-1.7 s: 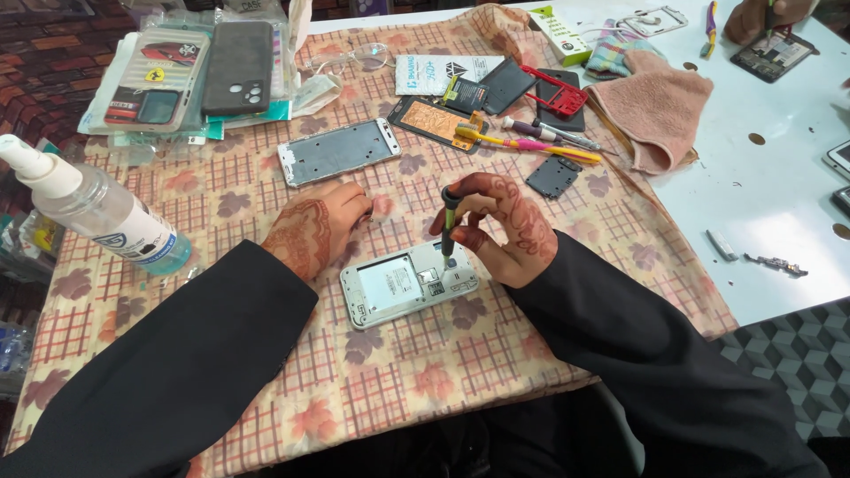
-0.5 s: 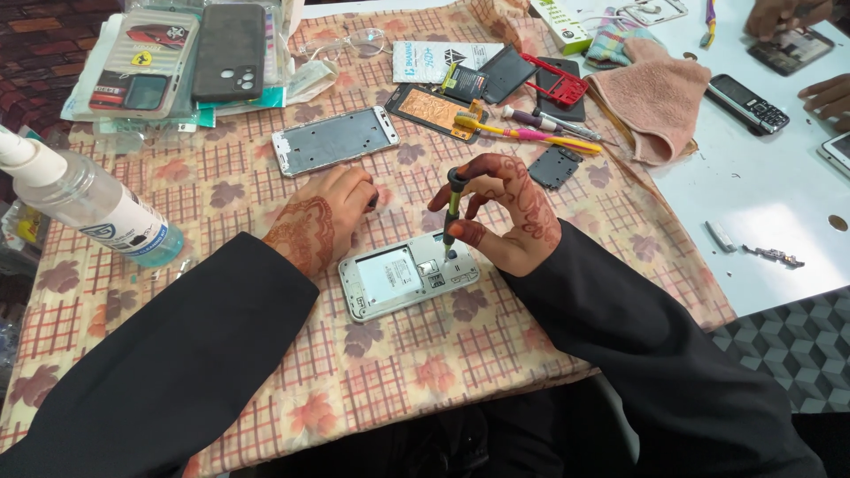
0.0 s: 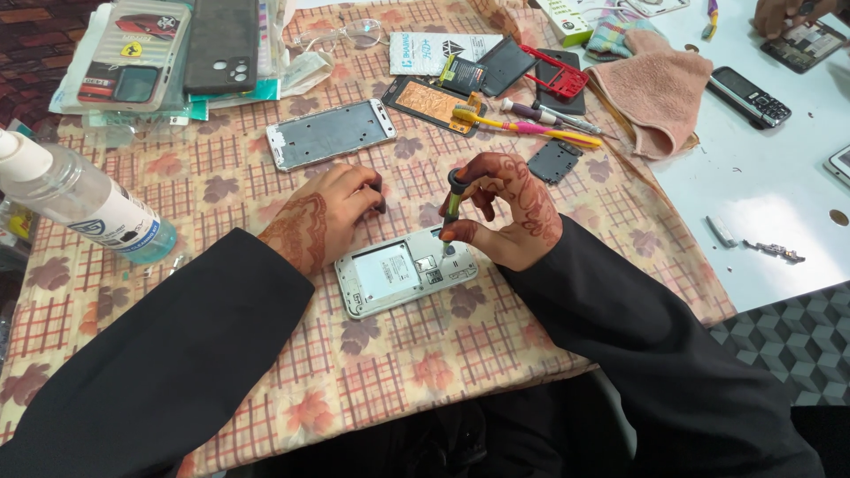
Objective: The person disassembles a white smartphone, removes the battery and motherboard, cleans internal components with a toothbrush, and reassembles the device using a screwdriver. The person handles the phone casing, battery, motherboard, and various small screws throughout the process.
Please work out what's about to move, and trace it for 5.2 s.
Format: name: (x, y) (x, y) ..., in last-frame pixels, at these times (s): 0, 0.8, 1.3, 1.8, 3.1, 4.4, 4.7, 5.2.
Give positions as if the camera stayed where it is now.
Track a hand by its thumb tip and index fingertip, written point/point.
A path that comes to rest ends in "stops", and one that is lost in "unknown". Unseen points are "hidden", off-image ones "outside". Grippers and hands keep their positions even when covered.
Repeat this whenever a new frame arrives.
black and green precision screwdriver: (452, 210) (455, 218) (460, 209) (465, 210) (433, 223) (442, 216) (455, 218) (449, 227)
white smartphone with open back: (405, 271) (408, 273) (427, 281) (427, 281) (427, 276) (435, 266) (439, 256) (444, 251)
left hand: (357, 228)/(375, 201) (361, 302)/(330, 267) (373, 320)/(348, 288) (386, 346)/(340, 304) (387, 338)/(335, 292) (390, 326)/(331, 283) (386, 308)/(332, 267) (388, 300)/(337, 261)
right hand: (445, 235)/(467, 181) (455, 230)/(467, 197) (456, 227)/(467, 180) (455, 242)/(476, 181) (443, 229)/(443, 209) (451, 218)/(456, 184) (465, 205)/(466, 168) (459, 218)/(456, 181)

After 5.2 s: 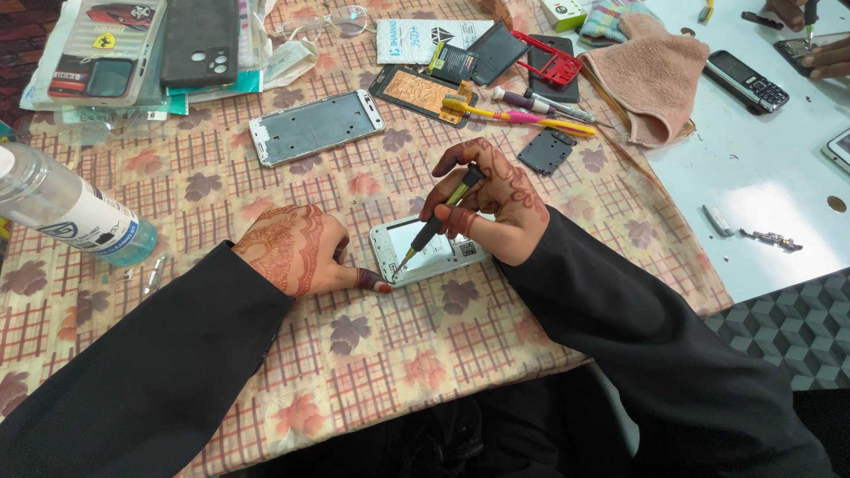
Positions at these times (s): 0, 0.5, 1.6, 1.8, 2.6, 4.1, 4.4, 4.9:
black and green precision screwdriver: (438, 220) (438, 221) (438, 223) (444, 208) (435, 218) (414, 250) (414, 249) (424, 254)
left hand: (376, 296)/(323, 256) (377, 296)/(322, 258) (386, 288)/(324, 259) (384, 287)/(323, 259) (382, 285)/(324, 260) (361, 281)/(325, 261) (347, 276)/(324, 261) (366, 280)/(337, 261)
right hand: (448, 211)/(444, 172) (446, 212)/(444, 180) (445, 215)/(442, 179) (450, 196)/(463, 142) (438, 223)/(451, 171) (416, 276)/(401, 253) (429, 269)/(430, 232) (420, 279)/(437, 234)

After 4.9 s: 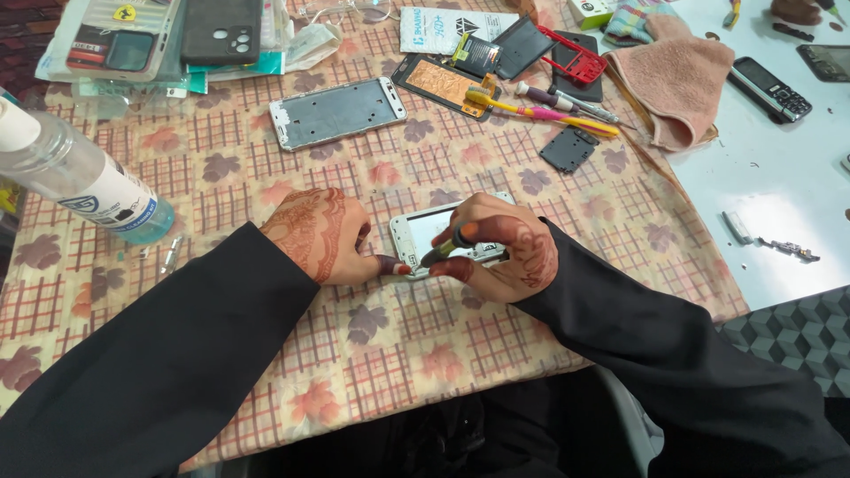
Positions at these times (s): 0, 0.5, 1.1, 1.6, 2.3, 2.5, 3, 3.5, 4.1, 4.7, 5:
black and green precision screwdriver: (445, 248) (431, 248) (441, 246) (454, 249) (448, 240) (450, 242) (449, 236) (452, 236) (454, 242) (441, 248) (423, 240)
left hand: (380, 272)/(351, 252) (384, 272)/(343, 238) (413, 276)/(420, 250) (414, 271)/(429, 241) (408, 295)/(412, 234) (409, 297)/(411, 237) (406, 291)/(411, 241) (404, 289)/(411, 239) (405, 288)/(411, 235) (405, 287)/(409, 238) (408, 287)/(410, 230)
right hand: (438, 273)/(462, 229) (440, 261)/(442, 231) (441, 263)/(456, 224) (450, 265)/(460, 251) (452, 247)/(467, 220) (458, 253)/(458, 240) (459, 239)/(472, 199) (459, 241)/(483, 200) (462, 234)/(480, 211) (469, 241)/(446, 241) (415, 258)/(437, 228)

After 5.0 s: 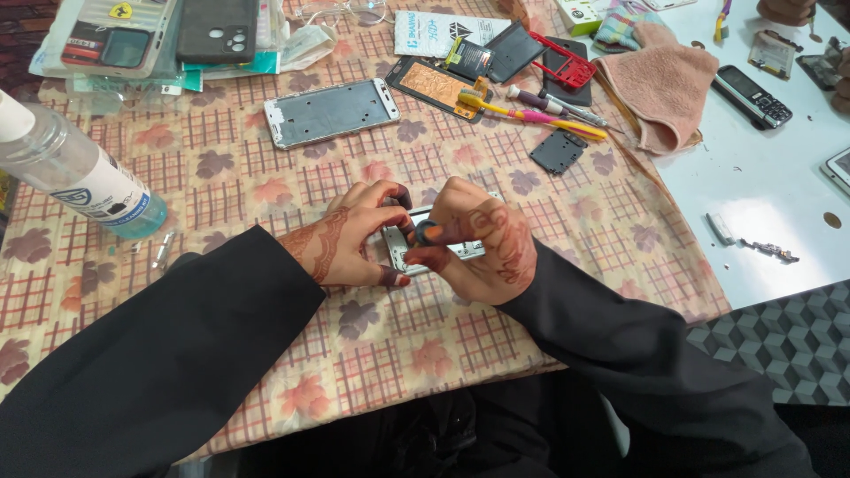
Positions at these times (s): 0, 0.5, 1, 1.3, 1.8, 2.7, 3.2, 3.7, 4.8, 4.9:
black and green precision screwdriver: (420, 240) (445, 176) (416, 181) (423, 183) (429, 181) (432, 182) (433, 181) (444, 185) (443, 176) (443, 176)
left hand: (404, 287)/(407, 232) (341, 200)/(362, 157) (343, 195)/(357, 181) (345, 196)/(361, 183) (364, 203)/(367, 188) (365, 207)/(363, 184) (368, 207)/(364, 182) (363, 196)/(356, 180) (370, 201)/(361, 190) (375, 207)/(364, 194)
right hand: (412, 257)/(434, 228) (455, 171)/(491, 121) (441, 193)/(444, 176) (447, 192)/(446, 173) (451, 187)/(450, 168) (453, 187)/(454, 168) (452, 188)/(453, 167) (458, 181)/(463, 162) (464, 158)/(471, 145) (464, 158)/(471, 144)

